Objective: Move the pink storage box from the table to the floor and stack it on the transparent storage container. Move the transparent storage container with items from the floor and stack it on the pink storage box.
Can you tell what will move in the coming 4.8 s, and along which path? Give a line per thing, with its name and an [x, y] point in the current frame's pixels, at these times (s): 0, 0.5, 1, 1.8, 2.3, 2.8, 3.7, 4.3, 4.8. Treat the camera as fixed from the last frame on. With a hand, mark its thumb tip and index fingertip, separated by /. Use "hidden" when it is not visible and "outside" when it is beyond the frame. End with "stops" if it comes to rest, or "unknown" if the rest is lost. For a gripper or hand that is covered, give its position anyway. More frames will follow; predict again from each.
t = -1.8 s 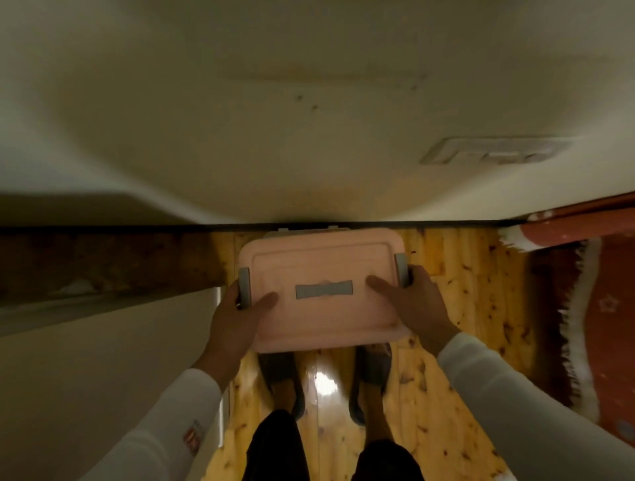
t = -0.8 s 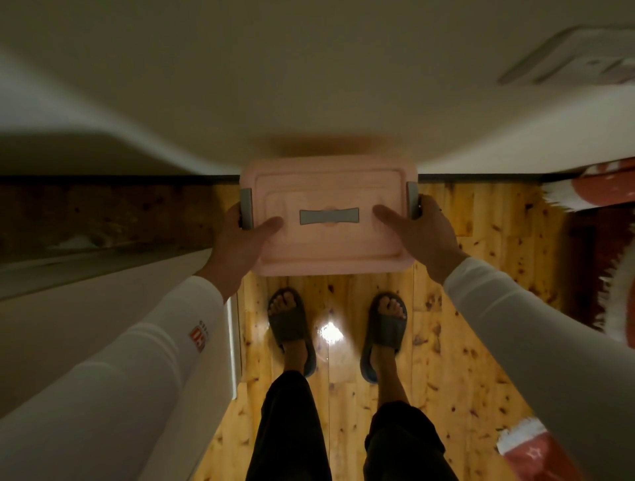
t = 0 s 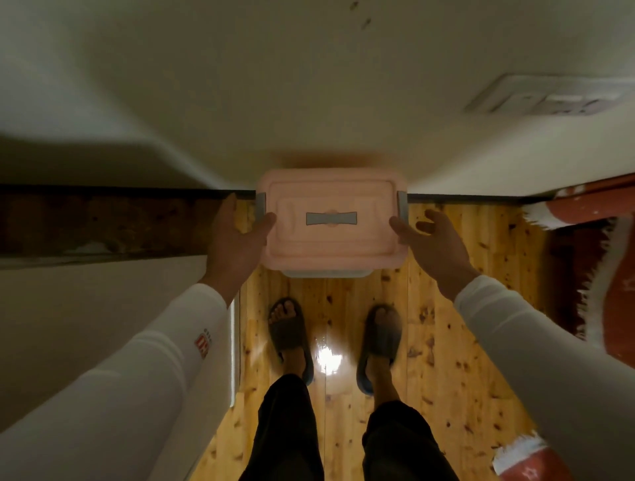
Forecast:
left hand: [270, 211]/[232, 189] [257, 204]/[234, 165] unknown
right hand: [393, 216]/[425, 208] [392, 207]/[428, 174] unknown

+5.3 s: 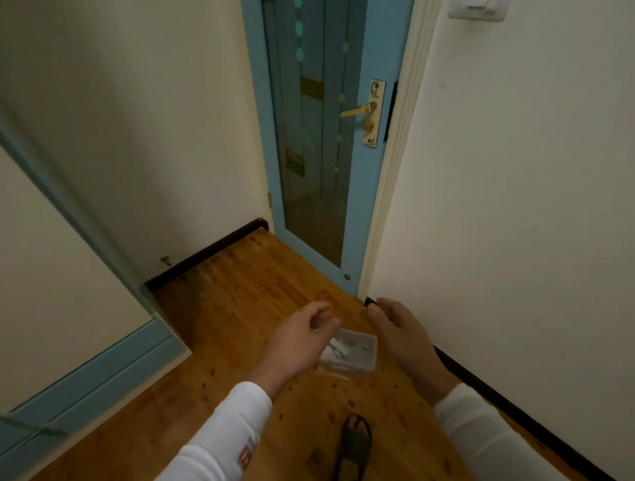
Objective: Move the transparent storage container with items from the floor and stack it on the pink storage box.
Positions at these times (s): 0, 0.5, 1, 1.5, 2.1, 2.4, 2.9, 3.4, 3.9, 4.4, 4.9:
transparent container with white and gray items: [348, 351] [348, 351] [348, 351] [348, 351] [348, 351] [348, 351] [345, 349] [348, 338] [353, 321] [370, 282] [414, 260]
left hand: [337, 315]/[330, 297] [338, 260]/[335, 257] [329, 295]/[323, 290] [331, 331]/[318, 321] [332, 338]/[311, 330] [333, 337]/[313, 333] [332, 338]/[315, 337] [335, 325]/[318, 325] [336, 305]/[320, 305] [350, 261]/[336, 261] [393, 228]/[377, 225]
right hand: [371, 303]/[373, 298] [381, 251]/[383, 254] [373, 298]/[372, 298] [369, 333]/[385, 334] [363, 342]/[382, 347] [364, 343]/[381, 351] [365, 345]/[369, 353] [371, 333]/[375, 342] [379, 312]/[384, 322] [401, 272]/[407, 288] [453, 254]/[460, 280]

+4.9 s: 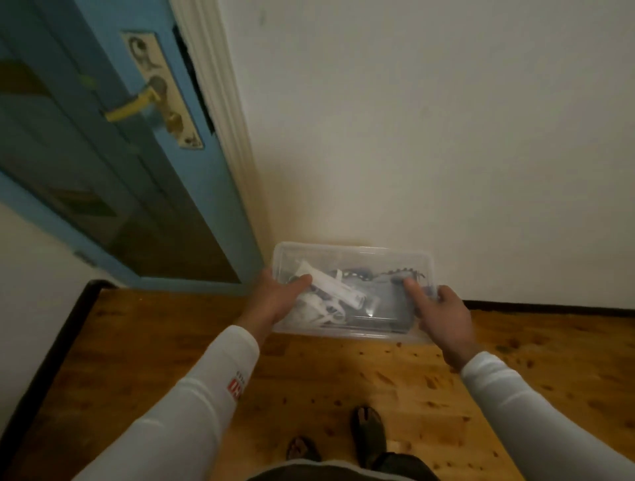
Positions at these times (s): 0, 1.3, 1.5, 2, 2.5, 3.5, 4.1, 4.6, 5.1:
transparent container with white and gray items: [353, 292] outside outside outside hidden hidden hidden hidden hidden
left hand: [309, 271]/[278, 266] outside outside outside unknown
right hand: [407, 276]/[417, 289] outside outside unknown

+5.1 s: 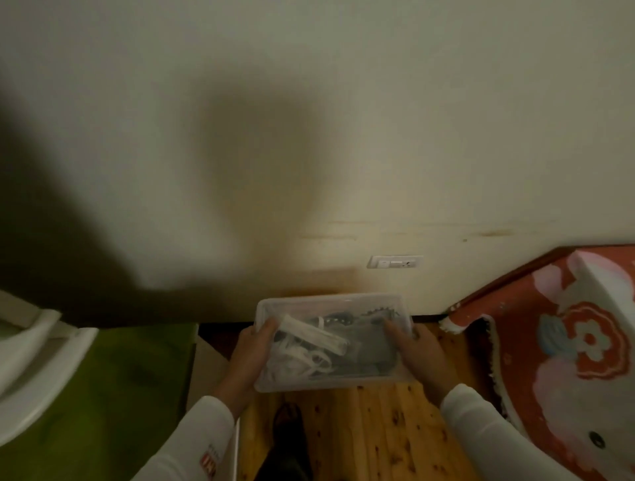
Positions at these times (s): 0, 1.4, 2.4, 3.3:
transparent container with white and gray items: [333, 341] [322, 300] stops
left hand: [275, 318]/[283, 323] [275, 282]/[278, 296] [280, 287]/[274, 287] [277, 292]/[258, 296]
right hand: [382, 320]/[388, 329] [354, 287]/[359, 291] stops

